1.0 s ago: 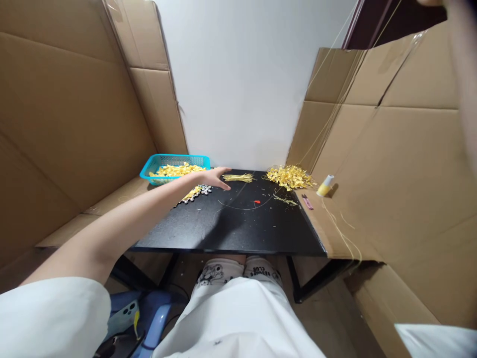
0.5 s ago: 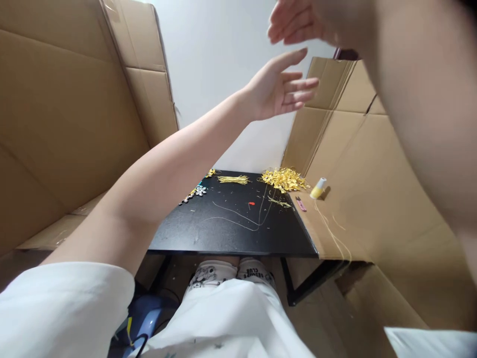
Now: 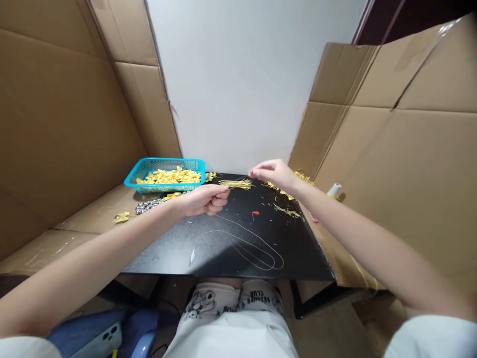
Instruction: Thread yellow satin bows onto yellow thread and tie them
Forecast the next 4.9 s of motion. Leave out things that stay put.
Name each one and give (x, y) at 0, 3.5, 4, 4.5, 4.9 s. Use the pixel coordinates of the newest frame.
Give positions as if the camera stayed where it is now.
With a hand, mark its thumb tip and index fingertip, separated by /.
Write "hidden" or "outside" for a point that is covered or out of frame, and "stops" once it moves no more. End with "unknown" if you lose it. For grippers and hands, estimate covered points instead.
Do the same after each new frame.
long yellow thread: (257, 242) (236, 214) (244, 234) (242, 238) (257, 236)
left hand: (232, 187)/(216, 198) (86, 237)/(71, 237) (82, 235)/(72, 235) (194, 185)/(194, 184) (262, 185)/(260, 183)

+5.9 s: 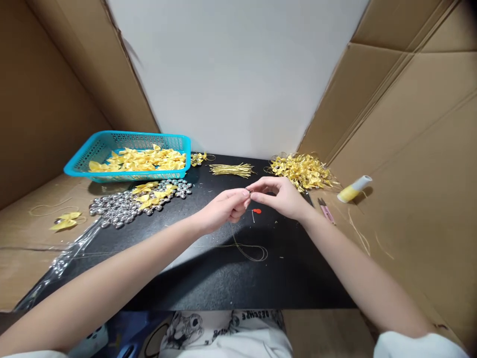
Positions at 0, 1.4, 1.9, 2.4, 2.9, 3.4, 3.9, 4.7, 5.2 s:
long yellow thread: (252, 255) (243, 242) (241, 238) stops
red needle threader: (257, 211) (256, 212) (256, 204) (250, 207) stops
sewing needle: (253, 217) (254, 215) (248, 207) (249, 212) stops
left hand: (252, 192)/(241, 207) (245, 204)/(242, 210) (245, 206)/(242, 213) stops
right hand: (250, 196)/(247, 193) (256, 213)/(258, 212) (253, 208)/(256, 208) (248, 211)/(252, 211) (247, 211)/(251, 212) (246, 211)/(250, 213) (246, 211)/(250, 213) (244, 212)/(247, 216) (248, 211)/(250, 214)

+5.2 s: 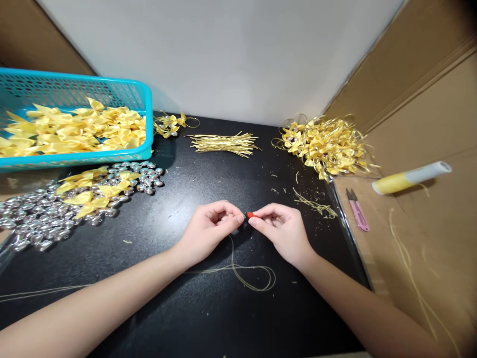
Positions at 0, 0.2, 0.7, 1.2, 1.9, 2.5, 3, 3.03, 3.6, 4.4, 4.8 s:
long yellow thread: (238, 267) (235, 265) (235, 260) (255, 215) (222, 226) (109, 287) (248, 210) (247, 210) (249, 208) (241, 207) (221, 174)
red needle threader: (250, 215) (252, 213) (259, 207) (287, 183) (291, 180) (272, 202) (266, 204) (265, 204) (259, 208) (256, 214) (280, 202)
sewing needle: (245, 222) (247, 222) (254, 213) (281, 187) (284, 187) hidden hidden hidden hidden hidden hidden
left hand: (245, 217)/(240, 224) (247, 221)/(241, 229) (247, 226)/(239, 233) (247, 245)/(240, 250) (158, 273)/(157, 273) (275, 215)/(272, 214) (246, 203)/(248, 205) (245, 203)/(247, 205) (244, 204)/(246, 200) (235, 195)/(233, 203) (176, 157)/(179, 168)
right hand: (248, 220)/(251, 221) (251, 219)/(254, 220) (257, 213)/(260, 212) (285, 189)/(287, 187) (289, 186)/(292, 185) (271, 212)/(272, 207) (265, 213)/(260, 206) (265, 213)/(259, 206) (258, 216)/(254, 212) (255, 220)/(251, 218) (277, 207)/(276, 205)

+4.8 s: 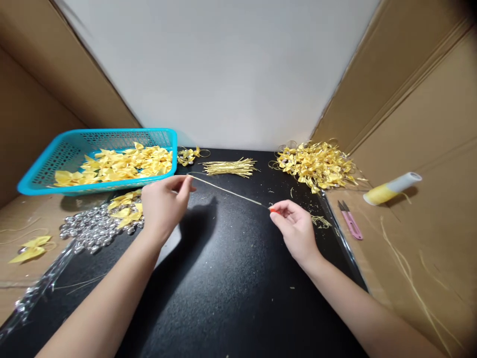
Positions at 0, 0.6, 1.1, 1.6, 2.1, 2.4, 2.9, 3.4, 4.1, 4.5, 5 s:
long yellow thread: (226, 190) (232, 187) (237, 185) (240, 181) (231, 177) (218, 170) (209, 205) (194, 228) (199, 234) (199, 244) (145, 236)
red needle threader: (272, 210) (285, 202) hidden hidden hidden hidden hidden (291, 208) hidden hidden hidden
left hand: (193, 179)/(195, 187) (183, 175)/(188, 179) (182, 175)/(187, 179) (173, 173)/(177, 175) (151, 170)/(155, 170) (114, 166)/(118, 164) (34, 176)/(49, 175) (110, 184)/(128, 196) (204, 226)/(204, 242) (200, 212)/(210, 214) (137, 168)/(167, 171)
right hand: (270, 214)/(269, 213) (287, 204)/(286, 205) (296, 199)/(298, 201) (305, 194)/(308, 194) (317, 187)/(319, 188) (326, 184)/(328, 186) (333, 183)/(338, 186) (290, 210)/(288, 213) (199, 217)/(206, 223) (208, 210)/(200, 179) (114, 189)/(111, 186)

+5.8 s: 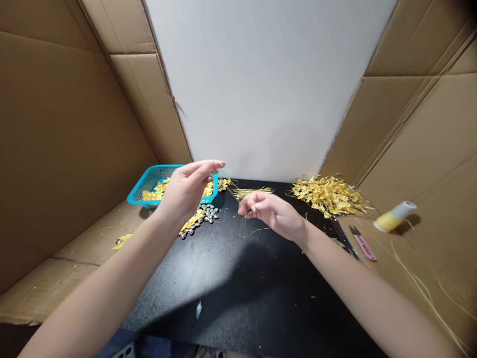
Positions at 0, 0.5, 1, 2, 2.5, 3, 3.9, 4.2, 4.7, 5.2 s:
long yellow thread: (238, 197) (226, 207) (198, 176) (207, 170) (207, 173) (211, 186) (219, 190) (224, 193) (247, 179) (241, 150)
left hand: (219, 164)/(219, 169) (144, 87)/(149, 95) (174, 76)/(175, 87) (193, 97)/(198, 103) (192, 104)/(198, 109) unknown
right hand: (255, 209)/(257, 211) (311, 250)/(312, 258) (216, 259)/(208, 242) (204, 190)/(211, 187) (206, 185)/(213, 187) (214, 201)/(210, 201) (247, 246)/(248, 252) (253, 249)/(255, 255) (298, 170)/(297, 179) (311, 185)/(311, 193)

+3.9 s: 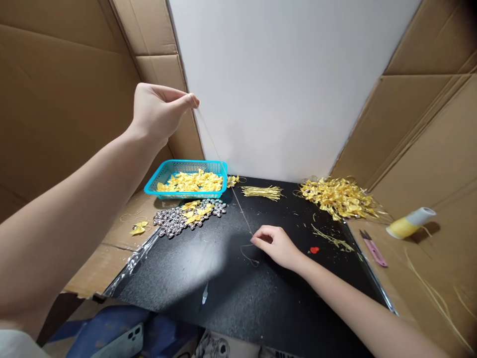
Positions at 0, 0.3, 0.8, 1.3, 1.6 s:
long yellow thread: (230, 183) (234, 186) (257, 174) (252, 147) (250, 175)
left hand: (198, 99)/(198, 102) (194, 92)/(196, 96) (199, 122)/(202, 125) (184, 125)/(186, 127) (188, 136)/(193, 138)
right hand: (253, 240)/(253, 246) (259, 243)/(260, 250) (308, 167)/(306, 177) (320, 184)/(320, 192) (313, 195)/(315, 204)

